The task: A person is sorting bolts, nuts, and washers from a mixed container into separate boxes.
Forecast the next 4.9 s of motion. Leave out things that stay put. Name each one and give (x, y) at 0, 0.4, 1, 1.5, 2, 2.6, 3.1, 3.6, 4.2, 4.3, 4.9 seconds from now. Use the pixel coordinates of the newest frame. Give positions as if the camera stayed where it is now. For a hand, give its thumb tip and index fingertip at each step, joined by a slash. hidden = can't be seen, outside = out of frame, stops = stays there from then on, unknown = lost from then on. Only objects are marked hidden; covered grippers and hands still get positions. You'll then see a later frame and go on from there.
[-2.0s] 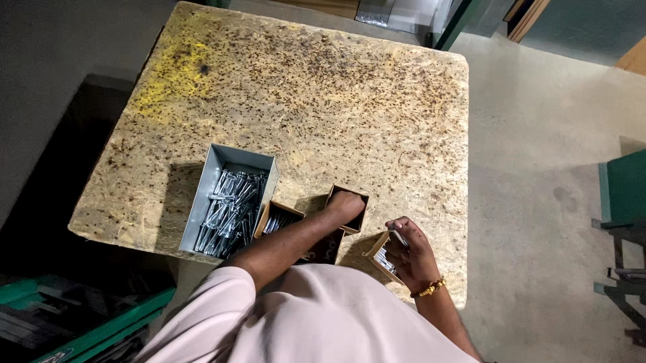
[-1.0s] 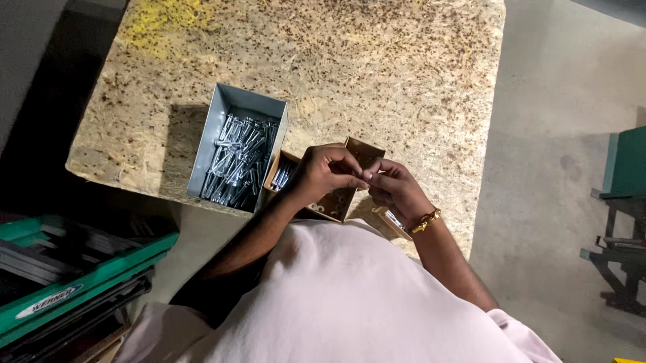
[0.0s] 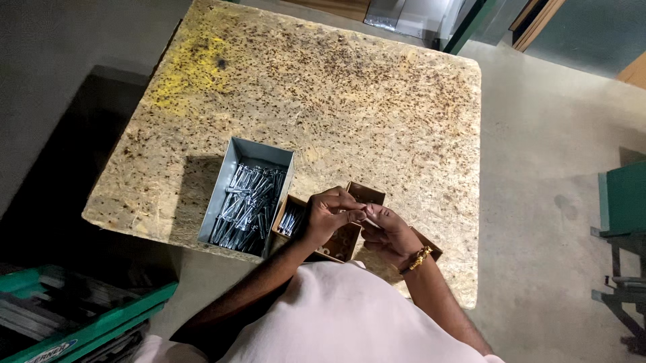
silver bolt with metal sleeve: (369, 221) (372, 220) (373, 219) (375, 220) (372, 224) (372, 220) (374, 221) (377, 217) (366, 205) (363, 201) (361, 202)
left hand: (366, 214)/(364, 205) (365, 215)/(358, 199) (371, 220)/(361, 192) (368, 215)/(359, 189) (366, 215)/(355, 191) (367, 214)/(348, 180) (370, 213)/(356, 182) (372, 210)/(358, 184) (359, 193)/(339, 181) (354, 189)/(333, 180) (348, 185)/(326, 182)

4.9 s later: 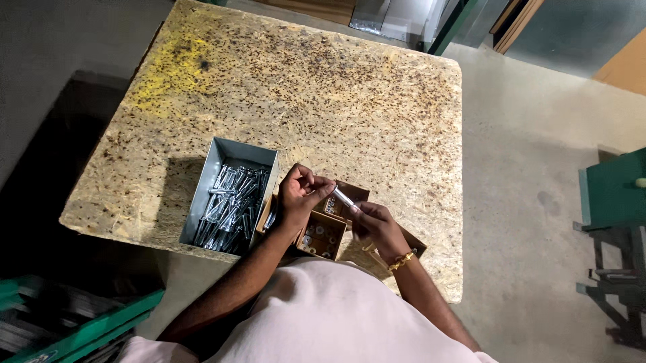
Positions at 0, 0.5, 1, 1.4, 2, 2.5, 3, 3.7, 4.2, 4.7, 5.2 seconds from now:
silver bolt with metal sleeve: (345, 200) (339, 196) (258, 171) hidden hidden hidden hidden hidden hidden hidden hidden
silver metal sleeve: hidden hidden hidden hidden hidden (391, 241) (373, 234) (387, 203) (381, 194) (361, 202) (379, 208)
silver threaded bolt: hidden hidden hidden hidden hidden hidden hidden (305, 203) (338, 207) (340, 215) hidden
left hand: (331, 184)/(310, 181) (331, 180)/(315, 176) (269, 176)/(265, 165) (250, 204)/(254, 199) (320, 226)/(321, 223) (284, 222)/(283, 227) (289, 222)/(288, 222) (305, 210)/(301, 202) (335, 205)/(336, 197) (352, 218)/(347, 212) (345, 194)/(340, 188)
right hand: (351, 209)/(345, 215) (348, 204)/(342, 217) (368, 209)/(364, 212) (400, 255)/(398, 245) (392, 256)/(391, 247) (384, 238)/(388, 237) (369, 232)/(371, 228) (392, 204)/(386, 197) (382, 194)/(379, 188) (363, 202)/(357, 198) (384, 208)/(377, 201)

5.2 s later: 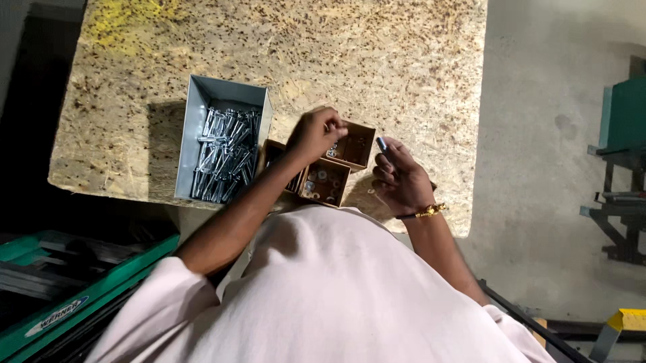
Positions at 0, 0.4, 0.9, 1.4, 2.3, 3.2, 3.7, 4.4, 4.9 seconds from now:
silver metal sleeve: (385, 148) (406, 173) (412, 180) (415, 175) (395, 176) (398, 176) (400, 178) (398, 180) (392, 174)
left hand: (346, 133)/(340, 126) (360, 148)/(360, 149) (363, 144)/(360, 150) (365, 147)/(358, 147) (342, 187)/(337, 189) (327, 181)/(323, 186) (329, 184)/(324, 183) (378, 180)/(379, 180) (379, 185)/(382, 178)
right hand: (390, 148)/(382, 140) (407, 164)/(409, 167) (409, 169)/(415, 180) (416, 162)/(410, 167) (393, 163)/(382, 161) (397, 164)/(389, 164) (400, 166)/(390, 166) (393, 170)/(384, 155) (390, 171)/(380, 162)

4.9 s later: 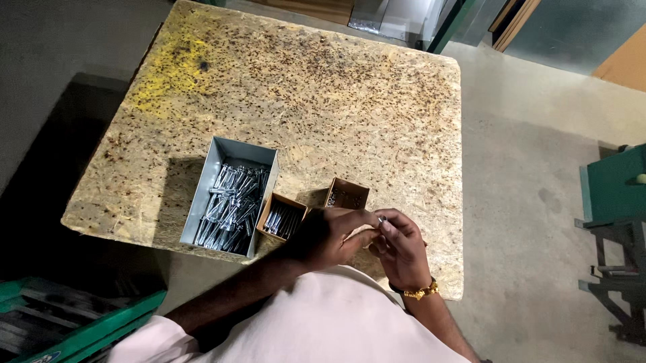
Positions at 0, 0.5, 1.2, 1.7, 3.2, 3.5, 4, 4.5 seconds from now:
silver metal sleeve: (386, 228) (377, 226) hidden hidden hidden (363, 216) (369, 229) (359, 215)
small steel nut: hidden hidden (329, 205) hidden (334, 206) (359, 209) (362, 212) hidden
flat steel washer: (383, 220) (372, 216) (364, 217) hidden (370, 208) hidden hidden hidden
left hand: (373, 232)/(376, 226) (358, 206)/(370, 183) (369, 222)/(359, 212) (376, 216)/(370, 210) (373, 212)/(366, 206) (358, 209)/(367, 200) (366, 224)/(352, 175) (357, 196)/(342, 209)
right hand: (384, 225)/(375, 217) (374, 219)/(367, 215) (367, 223)/(362, 223) (369, 217)/(362, 220) (375, 213)/(384, 214) (369, 206)/(373, 212) (373, 209)/(367, 208) (357, 219)/(368, 215)

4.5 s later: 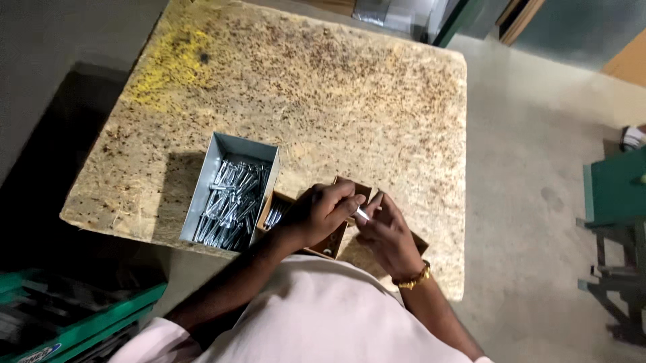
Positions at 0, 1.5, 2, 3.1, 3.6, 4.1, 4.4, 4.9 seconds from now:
silver metal sleeve: (361, 214) hidden hidden hidden (377, 210) (341, 215) (353, 206) (383, 257)
silver metal sleeve: hidden hidden hidden hidden (377, 210) (341, 215) (353, 206) (383, 257)
silver threaded bolt: hidden hidden hidden hidden (347, 231) (331, 227) hidden hidden
left hand: (360, 195)/(345, 208) (229, 183)/(218, 182) (304, 220)/(296, 217) (293, 218)/(290, 224) (335, 241)/(334, 246) (349, 228)/(339, 202) (365, 221)/(366, 184) (360, 206)/(360, 206)
right hand: (359, 218)/(370, 214) (409, 235)/(414, 234) (394, 239)/(393, 234) (399, 238)/(400, 233) (386, 210)/(383, 210) (349, 215)/(346, 207) (355, 204)/(354, 208) (382, 252)/(381, 244)

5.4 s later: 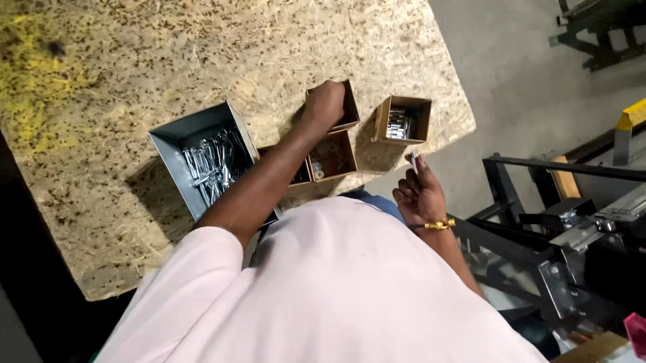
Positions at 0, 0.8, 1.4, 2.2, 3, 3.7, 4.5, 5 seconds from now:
silver metal sleeve: (415, 163) (406, 145) (418, 132) (437, 136) (398, 132) (385, 127) (373, 134) (376, 136)
silver metal sleeve: (415, 163) (406, 145) (418, 132) (437, 136) (398, 132) (385, 127) (373, 134) (376, 136)
flat steel washer: hidden hidden hidden hidden hidden (344, 126) (365, 127) (369, 130)
left hand: (337, 103)/(335, 107) (338, 110)/(336, 113) (328, 156)/(325, 166) (317, 153)/(320, 152) (337, 146)/(339, 149) (343, 124)/(341, 120) (358, 136)/(362, 124) (351, 151)/(367, 133)
right hand: (416, 158)/(407, 158) (409, 136)/(397, 135) (416, 123)/(415, 127) (434, 130)/(442, 138) (394, 124)/(398, 132) (383, 121)/(380, 128) (373, 128)/(368, 132) (380, 127)/(358, 126)

